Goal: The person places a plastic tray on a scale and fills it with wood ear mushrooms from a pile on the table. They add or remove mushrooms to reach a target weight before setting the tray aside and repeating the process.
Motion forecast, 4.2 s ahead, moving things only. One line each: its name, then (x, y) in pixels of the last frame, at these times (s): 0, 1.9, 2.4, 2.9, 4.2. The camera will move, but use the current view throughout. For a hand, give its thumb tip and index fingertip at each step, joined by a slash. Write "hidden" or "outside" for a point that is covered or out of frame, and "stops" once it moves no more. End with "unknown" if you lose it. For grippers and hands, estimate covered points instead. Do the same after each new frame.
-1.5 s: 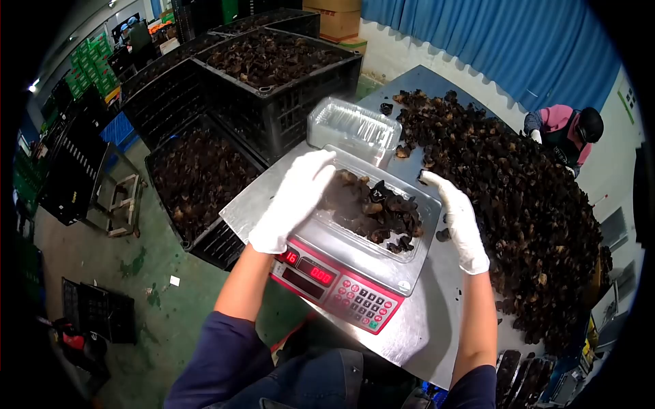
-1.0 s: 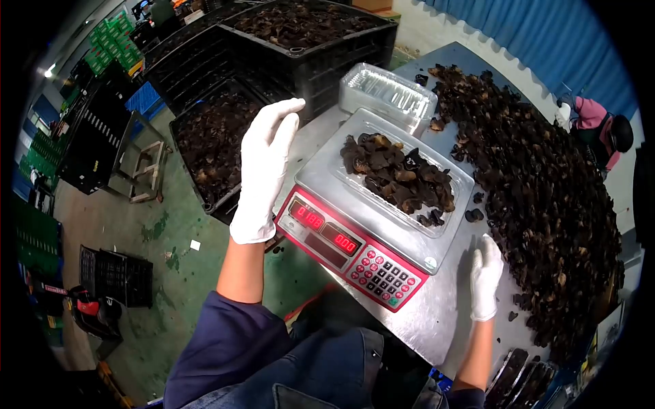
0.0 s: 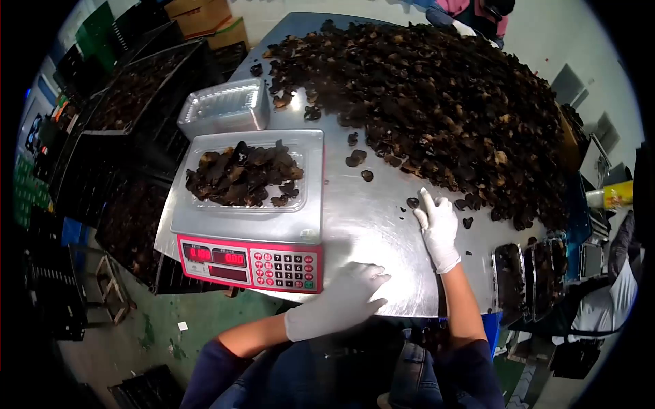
clear plastic tray filled with mushrooms: (246, 176) (246, 176) (246, 176) (246, 176) (328, 189)
wood ear mushroom piece: hidden (512, 220) (490, 212) (282, 151) hidden
left hand: (382, 299)/(385, 275) (454, 340)/(472, 317) (451, 356)/(457, 345) (238, 217)/(235, 194) (252, 161)/(255, 150)
right hand: (416, 212)/(424, 192) (516, 222)/(511, 216) (489, 213)/(485, 209) (280, 155)/(275, 149) (400, 174)/(386, 169)

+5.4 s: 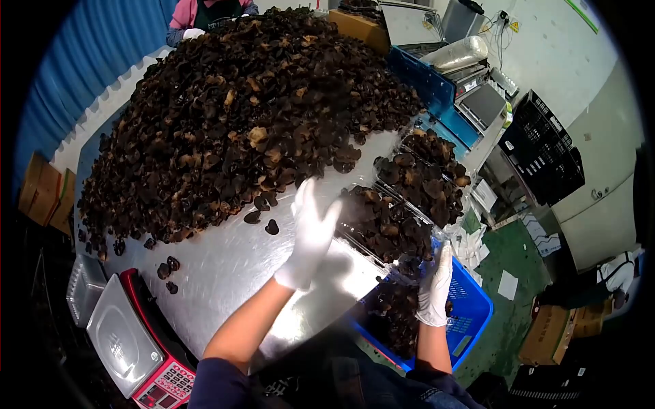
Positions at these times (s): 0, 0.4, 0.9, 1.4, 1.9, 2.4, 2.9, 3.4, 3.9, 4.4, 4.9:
clear plastic tray filled with mushrooms: (387, 227) (385, 227) (414, 197) (419, 182) (409, 189) stops
empty clear plastic tray: hidden hidden hidden hidden (71, 299) (81, 285) (85, 285) (109, 340) stops
small bunch of wood ear mushrooms: hidden hidden hidden hidden hidden hidden (199, 275) (199, 275) (214, 283) (221, 276) (225, 286)
left hand: (337, 206)/(318, 187) (368, 253)/(370, 247) (408, 195)/(397, 203) (404, 205)/(381, 198) (86, 257)/(80, 244) (86, 304)/(85, 299) (80, 303)/(80, 295) (129, 367)/(117, 353) (229, 341)/(226, 331) (220, 281)/(205, 263) (238, 271)/(223, 251)
right hand: (446, 247)/(444, 238) (475, 221)/(473, 219) (481, 173)/(467, 168) (459, 210)/(467, 194) (242, 232)/(242, 195) (181, 209)/(170, 188) (265, 296)/(253, 282) (224, 266)/(214, 241) (216, 286)/(201, 263) (231, 236)/(227, 231) (242, 213)/(228, 189)

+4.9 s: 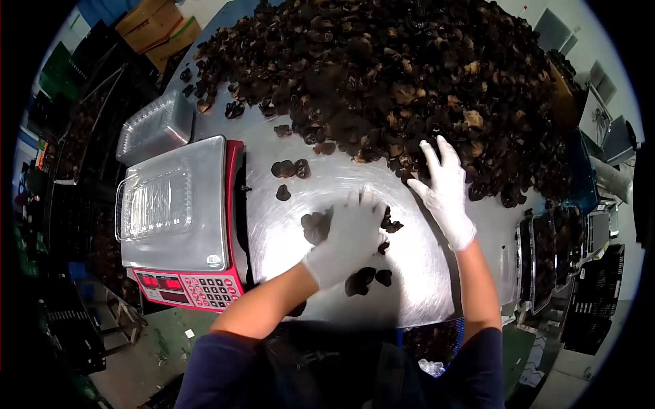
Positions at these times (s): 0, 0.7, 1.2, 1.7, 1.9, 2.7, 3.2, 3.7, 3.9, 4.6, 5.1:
small bunch of wood ear mushrooms: (353, 233) (349, 256) (346, 245) (362, 245) (364, 249) (361, 254) (358, 250) (361, 252) (359, 247) (357, 252) (356, 254)
left hand: (380, 229)/(377, 199) (361, 252)/(362, 227) (399, 215)/(396, 210) (384, 236)/(381, 230) (400, 204)/(399, 199) (388, 187)/(383, 175) (377, 231)/(377, 223) (366, 208)/(370, 184) (377, 237)/(383, 224) (375, 243)/(379, 236) (352, 156)/(353, 153)
right hand: (422, 178)/(430, 148) (397, 247)/(399, 237) (442, 207)/(451, 185) (433, 177)/(439, 166) (450, 252)/(455, 243) (420, 180)/(419, 170) (448, 250)/(449, 226) (412, 208)/(409, 193) (419, 202)/(409, 195) (412, 178)/(414, 167) (435, 239)/(434, 234)

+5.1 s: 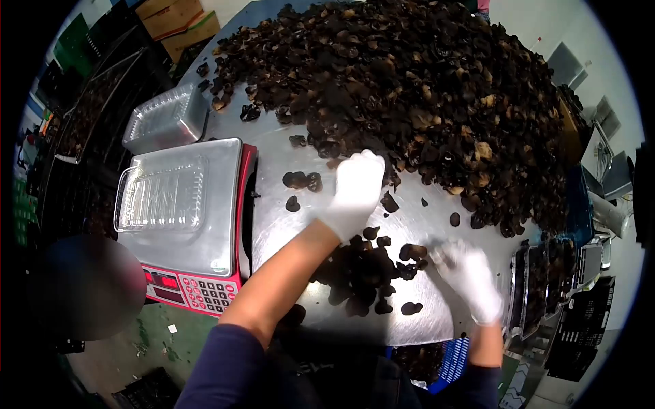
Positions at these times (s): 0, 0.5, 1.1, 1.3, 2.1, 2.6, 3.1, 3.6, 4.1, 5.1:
small bunch of wood ear mushrooms: (360, 271) (361, 270) (362, 270) (361, 269) (372, 270) (371, 275) (380, 271) (380, 271) (377, 268) (365, 272)
left hand: (365, 175)/(367, 172) (341, 239)/(343, 231) (361, 221)/(352, 208) (359, 228)/(353, 216) (348, 245)/(358, 240) (346, 245)/(358, 241) (387, 202)/(387, 197) (461, 310)/(459, 308) (396, 217)/(406, 193) (363, 218)/(358, 200)
right hand: (438, 263)/(437, 258) (393, 208)/(397, 192) (395, 185)/(402, 170) (401, 192)/(406, 186) (381, 219)/(384, 181) (456, 279)/(451, 266) (428, 254)/(433, 238) (490, 226)/(490, 218) (468, 172)/(473, 161) (397, 168)/(397, 138)

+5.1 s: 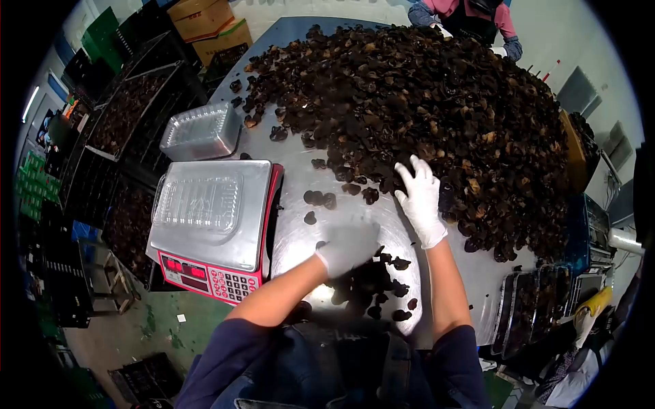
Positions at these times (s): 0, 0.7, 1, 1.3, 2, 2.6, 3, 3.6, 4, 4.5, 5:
small bunch of wood ear mushrooms: (363, 279) (366, 277) (361, 270) (361, 270) (361, 270) (370, 276) (370, 276) (369, 261) stops
left hand: (368, 235)/(365, 219) (373, 232)/(363, 225) (383, 173)/(379, 162) (369, 175)/(366, 174) (389, 184)/(385, 178) (377, 256)/(376, 255) (386, 243)/(391, 233) (355, 206)/(353, 197) (344, 188)/(344, 165) (357, 179)/(353, 171) (353, 208)/(350, 203)
right hand: (400, 194)/(402, 170) (416, 242)/(416, 229) (427, 193)/(429, 176) (430, 227)/(433, 219) (450, 319)/(454, 303) (412, 253)/(412, 244) (397, 250)/(398, 231) (388, 205)/(385, 199) (380, 189)/(377, 177) (413, 177)/(413, 171) (406, 195)/(402, 183)

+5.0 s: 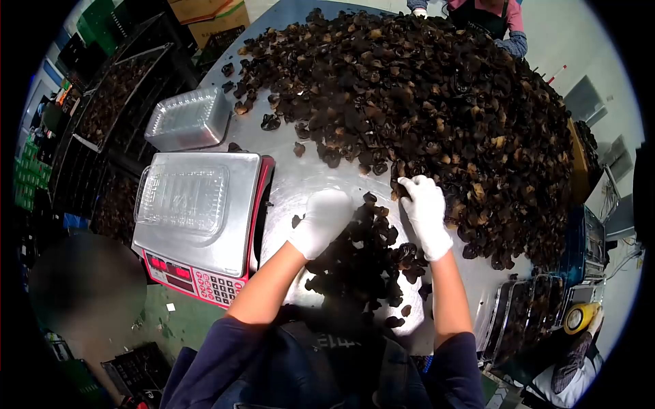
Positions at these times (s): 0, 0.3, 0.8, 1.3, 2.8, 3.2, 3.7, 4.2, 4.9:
small bunch of wood ear mushrooms: (360, 258) (360, 258) (360, 258) (360, 258) (360, 258) (360, 258) (376, 272) (373, 274) (382, 275)
left hand: (349, 208)/(345, 202) (328, 163)/(313, 137) (343, 199)/(339, 194) (360, 214)/(358, 205) (411, 190)/(415, 177) (407, 193)/(407, 189) (388, 259)/(389, 255) (409, 214)/(416, 195) (399, 255)/(407, 244)
right hand: (406, 197)/(404, 185) (400, 246)/(400, 233) (433, 215)/(434, 205) (444, 251)/(447, 242) (420, 284)/(424, 272) (444, 245)/(456, 231) (431, 249)/(432, 237) (459, 306)/(460, 299) (451, 366)/(453, 360)

